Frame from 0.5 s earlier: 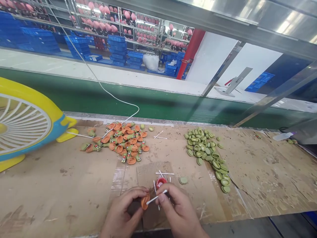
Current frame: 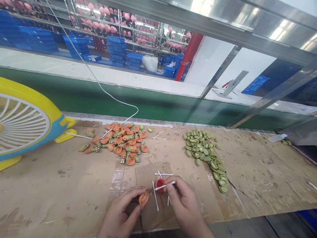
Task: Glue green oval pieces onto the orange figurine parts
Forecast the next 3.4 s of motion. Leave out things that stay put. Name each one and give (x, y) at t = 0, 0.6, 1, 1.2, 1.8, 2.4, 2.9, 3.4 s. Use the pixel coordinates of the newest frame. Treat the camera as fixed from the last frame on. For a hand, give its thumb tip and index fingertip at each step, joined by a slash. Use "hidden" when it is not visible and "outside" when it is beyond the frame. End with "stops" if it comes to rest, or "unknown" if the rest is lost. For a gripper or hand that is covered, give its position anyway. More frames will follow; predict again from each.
orange and green figurine: (143, 199) (144, 197) (144, 199) (144, 197) (141, 198) (142, 202) (140, 202) (134, 195)
white cotton swab: (165, 186) (167, 185) (158, 194) (158, 194) (167, 183) (157, 195) (155, 194) (165, 182)
left hand: (140, 203)/(146, 192) (140, 202)/(144, 192) (142, 202)/(147, 192) (140, 200)/(147, 188) (140, 202)/(144, 192) (141, 205)/(148, 194) (143, 205)/(145, 198) (138, 200)/(136, 192)
right hand: (167, 183)/(163, 189) (170, 183)/(165, 188) (161, 192)/(157, 197) (164, 193)/(159, 197) (170, 183)/(164, 185) (160, 193)/(155, 199) (159, 192)/(155, 198) (167, 182)/(162, 184)

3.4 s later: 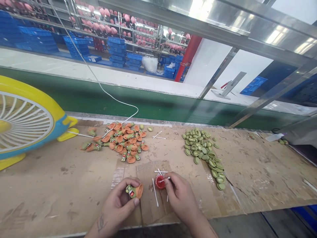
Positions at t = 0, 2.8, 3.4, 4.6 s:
orange and green figurine: (135, 191) (135, 194) (134, 198) (119, 196)
green oval piece: hidden (176, 182) (143, 196) (122, 196)
left hand: (138, 196)/(137, 188) (140, 206)/(140, 189) (139, 209)/(137, 194) (121, 190)/(128, 185)
right hand: (167, 179)/(162, 181) (179, 192)/(177, 181) (146, 202)/(140, 191) (180, 186)/(176, 177)

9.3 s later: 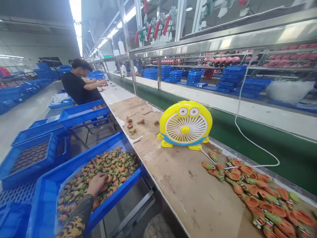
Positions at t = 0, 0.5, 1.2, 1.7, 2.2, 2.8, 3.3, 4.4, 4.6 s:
orange and green figurine: hidden hidden (260, 211) outside outside outside outside outside outside

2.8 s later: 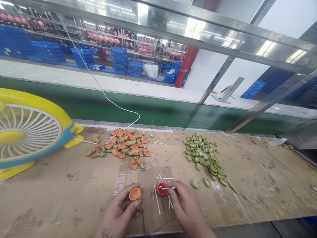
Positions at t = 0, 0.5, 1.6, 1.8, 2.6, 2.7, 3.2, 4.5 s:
white cotton swab: (168, 188) (153, 201) (166, 188) (166, 188) (153, 199) (155, 198) (167, 189) (153, 199)
orange and green figurine: (135, 195) (141, 205) (140, 202) (140, 202) (141, 203) (141, 202) (139, 201) (140, 204)
left hand: (139, 201)/(138, 188) (139, 207)/(144, 199) (140, 205)/(143, 195) (140, 206)/(143, 197) (140, 207)/(145, 196) (139, 207)/(144, 193) (138, 204)/(143, 189) (138, 209)/(147, 197)
right hand: (172, 189)/(166, 192) (157, 199)/(153, 203) (169, 187)/(163, 190) (168, 187)/(163, 190) (158, 198)/(153, 204) (160, 197)/(156, 203) (169, 189)/(164, 190) (157, 199)/(152, 203)

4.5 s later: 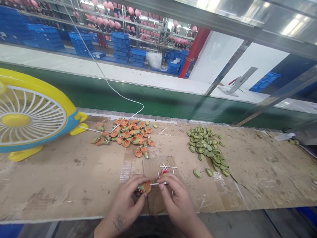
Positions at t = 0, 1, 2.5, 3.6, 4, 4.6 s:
white cotton swab: (158, 184) (173, 175) (175, 170) (171, 178) stops
orange and green figurine: (145, 188) (135, 180) (140, 181) (144, 196) (141, 203) (143, 214)
green oval piece: (198, 173) (198, 173) hidden (161, 196) (149, 201) (152, 210)
left hand: (143, 192)/(151, 182) (137, 184)/(137, 178) (138, 179)/(140, 170) (148, 204)/(144, 194) (146, 212)/(142, 200) (150, 223)/(146, 211)
right hand: (162, 184)/(157, 187) (177, 175)/(172, 177) (177, 169)/(174, 169) (165, 204)/(166, 193) (155, 208)/(152, 201) (157, 216)/(156, 219)

